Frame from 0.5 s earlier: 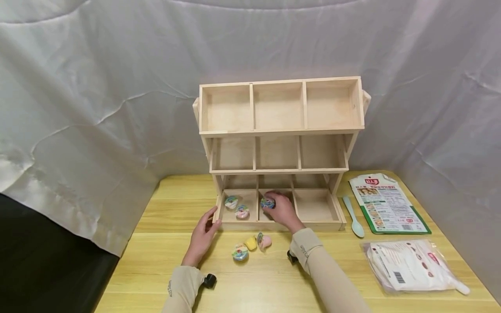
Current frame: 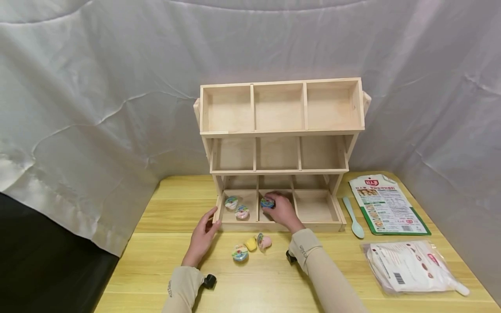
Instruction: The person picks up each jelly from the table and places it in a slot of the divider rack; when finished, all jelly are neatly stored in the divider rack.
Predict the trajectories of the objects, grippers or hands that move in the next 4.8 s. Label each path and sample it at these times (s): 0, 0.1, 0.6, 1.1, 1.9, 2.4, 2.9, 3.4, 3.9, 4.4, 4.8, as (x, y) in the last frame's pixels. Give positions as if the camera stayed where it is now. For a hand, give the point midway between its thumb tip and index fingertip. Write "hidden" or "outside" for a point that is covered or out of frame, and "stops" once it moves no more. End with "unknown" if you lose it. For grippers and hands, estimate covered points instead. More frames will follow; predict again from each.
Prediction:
pink jelly cup: (264, 243) (264, 243) (264, 243) (264, 243) (264, 243) (263, 241) (264, 242) (263, 241) (263, 236) (266, 229) (268, 226)
right hand: (265, 202) (265, 202) (265, 202) (267, 197) (266, 220) (260, 238) (260, 241) (260, 241) (261, 236) (263, 229) (265, 227)

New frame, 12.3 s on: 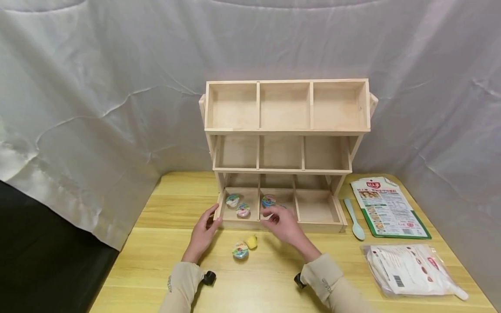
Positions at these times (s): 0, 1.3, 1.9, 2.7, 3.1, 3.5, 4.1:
yellow jelly cup: (251, 243) (250, 243) (251, 243) (256, 237) (265, 223) (281, 209) (299, 200)
right hand: (262, 218) (248, 235) (250, 236) (254, 232) (264, 219) (283, 204) (301, 197)

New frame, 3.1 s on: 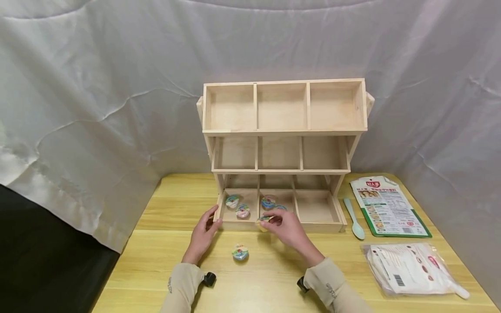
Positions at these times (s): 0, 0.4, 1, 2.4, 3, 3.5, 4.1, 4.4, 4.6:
yellow jelly cup: (265, 223) (280, 209) (298, 201) (306, 202) stops
right hand: (263, 220) (282, 204) (300, 197) (306, 198) stops

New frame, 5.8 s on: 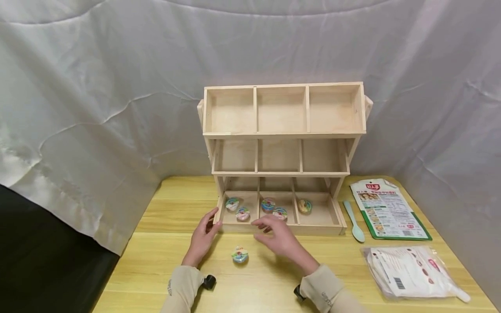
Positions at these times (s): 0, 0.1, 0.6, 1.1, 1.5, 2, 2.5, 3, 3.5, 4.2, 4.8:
blue jelly cup with colorful lid: (240, 256) (240, 256) (240, 256) (241, 256) (240, 256) (242, 253) (249, 244) (257, 236) (267, 228) (287, 216) (296, 215)
right hand: (254, 230) (249, 237) (240, 255) (239, 256) (235, 258) (237, 253) (245, 243) (253, 235) (263, 228) (283, 216) (292, 214)

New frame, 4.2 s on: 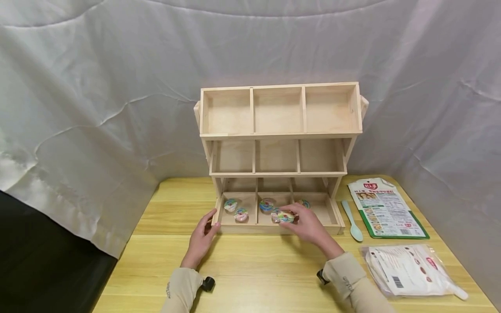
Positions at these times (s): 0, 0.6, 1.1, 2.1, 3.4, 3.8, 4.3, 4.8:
blue jelly cup with colorful lid: (286, 217) (294, 215) (307, 211) (315, 213) stops
right hand: (281, 216) (290, 214) (304, 210) (313, 211) (311, 211) (314, 211) (318, 211) (320, 210)

